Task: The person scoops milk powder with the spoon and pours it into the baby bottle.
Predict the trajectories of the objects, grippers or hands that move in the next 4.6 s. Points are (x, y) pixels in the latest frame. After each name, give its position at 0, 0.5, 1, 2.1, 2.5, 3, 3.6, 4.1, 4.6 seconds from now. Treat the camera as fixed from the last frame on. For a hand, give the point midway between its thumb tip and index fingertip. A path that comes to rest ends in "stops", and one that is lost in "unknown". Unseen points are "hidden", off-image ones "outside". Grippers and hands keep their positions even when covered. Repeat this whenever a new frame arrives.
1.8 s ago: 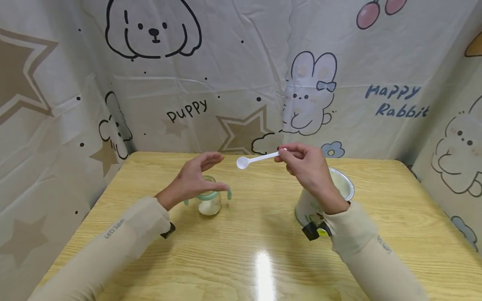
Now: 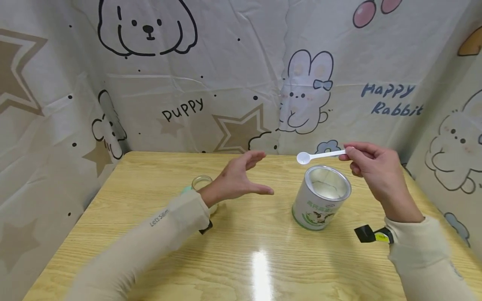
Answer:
white plastic measuring spoon: (320, 156) (337, 160) (342, 170) (340, 185) (339, 184) (325, 180) (324, 184) (329, 183) (342, 179)
left hand: (268, 171) (285, 174) (297, 182) (317, 186) stops
right hand: (341, 149) (356, 154) (360, 161) (344, 176) (342, 175) (326, 175) (324, 179) (341, 169) (356, 170)

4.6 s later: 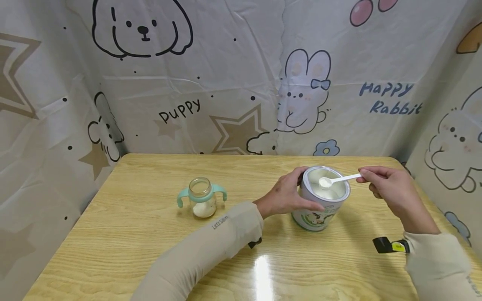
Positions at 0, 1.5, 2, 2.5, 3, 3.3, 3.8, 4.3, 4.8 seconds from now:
white plastic measuring spoon: (340, 179) (331, 167) (318, 163) (304, 160) (290, 160) (283, 160) (269, 162) (252, 165) (239, 166)
left hand: (315, 187) (291, 182) (276, 180) (263, 175) (249, 172) (242, 170) (224, 167) (212, 171) (207, 180)
right hand: (355, 170) (343, 159) (332, 155) (320, 152) (307, 152) (301, 153) (287, 155) (271, 159) (258, 160)

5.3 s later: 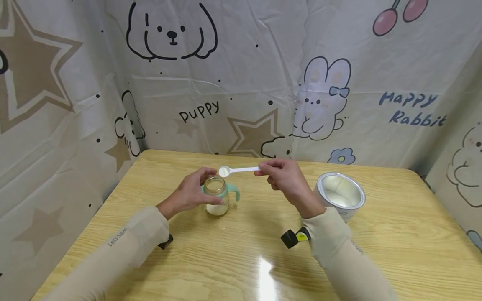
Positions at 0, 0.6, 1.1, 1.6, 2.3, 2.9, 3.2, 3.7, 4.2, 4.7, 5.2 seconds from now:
white plastic measuring spoon: (240, 170) (231, 177) (229, 181) (231, 180) (248, 166) (271, 160) (284, 159) (305, 159) (325, 160) (346, 171) (356, 181)
left hand: (220, 186) (221, 186) (220, 186) (220, 186) (227, 175) (241, 170) (249, 170) (264, 172) (278, 176) (291, 181) (301, 185)
right hand: (258, 167) (246, 174) (245, 180) (247, 179) (265, 162) (290, 156) (302, 153) (325, 153) (346, 157) (367, 166) (373, 172)

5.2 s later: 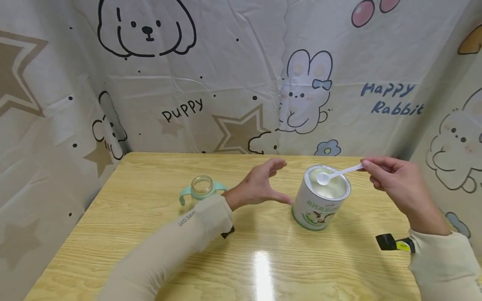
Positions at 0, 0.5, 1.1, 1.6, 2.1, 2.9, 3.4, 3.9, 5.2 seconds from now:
white plastic measuring spoon: (340, 173) (331, 180) (327, 185) (325, 188) (329, 181) (340, 180) (340, 174) (339, 168) (313, 161)
left hand: (288, 180) (305, 185) (315, 187) (316, 187) (315, 187) (315, 186) (307, 181) (295, 178) (267, 171)
right hand: (357, 164) (343, 170) (330, 180) (322, 183) (337, 169) (355, 169) (355, 164) (356, 159) (332, 152)

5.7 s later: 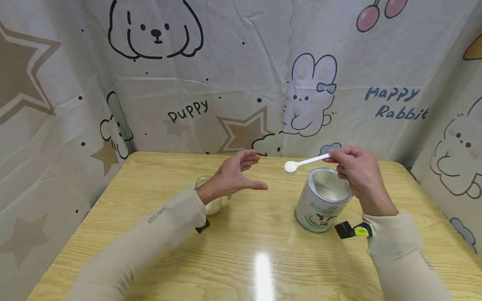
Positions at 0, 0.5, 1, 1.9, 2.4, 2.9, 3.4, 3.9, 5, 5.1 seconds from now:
white plastic measuring spoon: (307, 161) (297, 159) (286, 157) (260, 159) (249, 161) (239, 164) (225, 168) (219, 177) stops
left hand: (262, 168) (250, 167) (235, 163) (214, 171) (211, 177) (213, 181) stops
right hand: (326, 153) (317, 151) (306, 150) (280, 153) (269, 154) (257, 156) (243, 160) (235, 167) stops

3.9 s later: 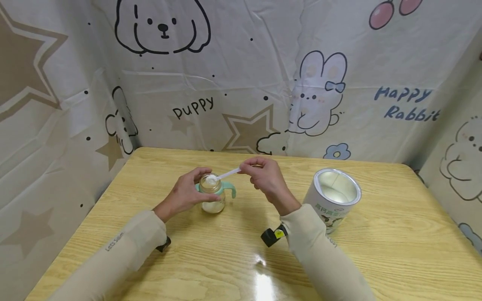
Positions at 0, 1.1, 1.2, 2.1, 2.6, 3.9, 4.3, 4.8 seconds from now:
white plastic measuring spoon: (224, 176) (224, 178) (224, 178) (243, 166) (262, 163) (321, 166) (337, 168) (348, 175)
right hand: (240, 166) (238, 170) (239, 168) (263, 159) (282, 156) (343, 157) (358, 160) (366, 164)

